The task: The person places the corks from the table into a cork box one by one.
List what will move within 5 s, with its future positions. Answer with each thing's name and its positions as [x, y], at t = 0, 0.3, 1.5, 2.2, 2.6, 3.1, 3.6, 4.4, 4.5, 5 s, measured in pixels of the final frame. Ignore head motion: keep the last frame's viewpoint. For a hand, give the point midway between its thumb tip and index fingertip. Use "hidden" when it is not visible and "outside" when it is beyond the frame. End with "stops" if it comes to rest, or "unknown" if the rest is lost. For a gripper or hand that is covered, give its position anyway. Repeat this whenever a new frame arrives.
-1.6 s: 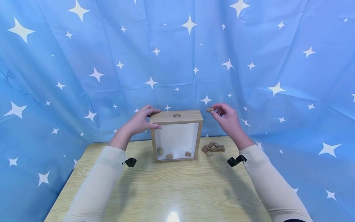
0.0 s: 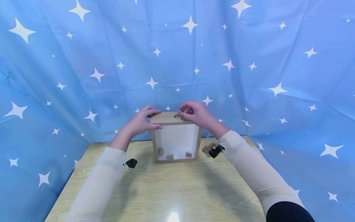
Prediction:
tan cork: [177, 114] [177, 115] [164, 153] stops
pale tan cork: [209, 155] [209, 155] [209, 155] [209, 155] [209, 155] [210, 155] [210, 155] [211, 150] [210, 149] [211, 137]
right hand: [184, 113] [183, 113] [202, 114] [215, 141] [214, 152] [214, 155] [214, 157] [213, 152] [213, 150] [213, 138]

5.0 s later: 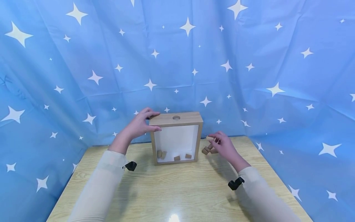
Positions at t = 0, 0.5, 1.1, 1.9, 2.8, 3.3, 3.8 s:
pale tan cork: [210, 138] [211, 126] [210, 117] [204, 113] [182, 114] [177, 116] [168, 154]
right hand: [212, 139] [214, 126] [214, 117] [209, 113] [189, 112] [183, 114] [184, 114]

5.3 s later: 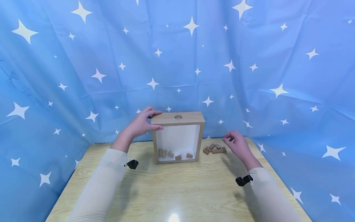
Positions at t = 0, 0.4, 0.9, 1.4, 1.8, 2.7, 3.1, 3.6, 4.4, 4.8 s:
tan cork: [224, 150] [224, 150] [224, 149] [225, 149] [226, 150] [224, 137] [217, 130] [214, 124] [205, 116] [199, 115]
right hand: [228, 139] [229, 144] [227, 148] [228, 150] [229, 150] [227, 136] [221, 130] [217, 125] [210, 117] [203, 115]

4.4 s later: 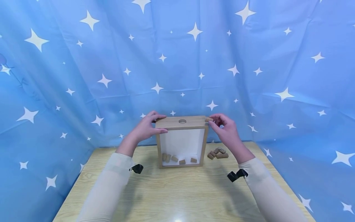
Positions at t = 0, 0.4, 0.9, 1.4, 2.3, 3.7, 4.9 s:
tan cork: [209, 120] [203, 118] [192, 117] [184, 119] [189, 157] stops
right hand: [214, 120] [207, 119] [197, 117] [188, 118] [196, 117] [230, 146] [229, 156]

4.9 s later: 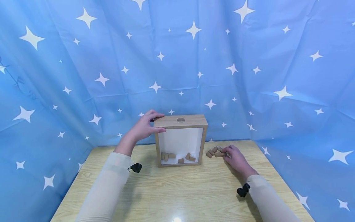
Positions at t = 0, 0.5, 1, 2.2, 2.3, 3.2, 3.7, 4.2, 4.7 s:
tan cork: [223, 154] [225, 155] [226, 153] [220, 128] [219, 126] [211, 116] [201, 115] [192, 115] [184, 116]
right hand: [227, 154] [228, 157] [228, 155] [224, 129] [223, 127] [216, 116] [208, 115] [198, 115] [190, 115]

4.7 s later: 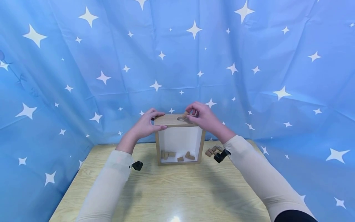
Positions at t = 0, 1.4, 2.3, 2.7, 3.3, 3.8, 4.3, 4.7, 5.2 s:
tan cork: [184, 115] [192, 152] stops
tan cork: [217, 152] [217, 152] [217, 152] [217, 152] [217, 152] [217, 153] [219, 153] [219, 148] [217, 139]
right hand: [191, 114] [193, 115] [222, 140] [221, 150] [221, 153] [222, 154] [223, 154] [223, 150] [221, 141]

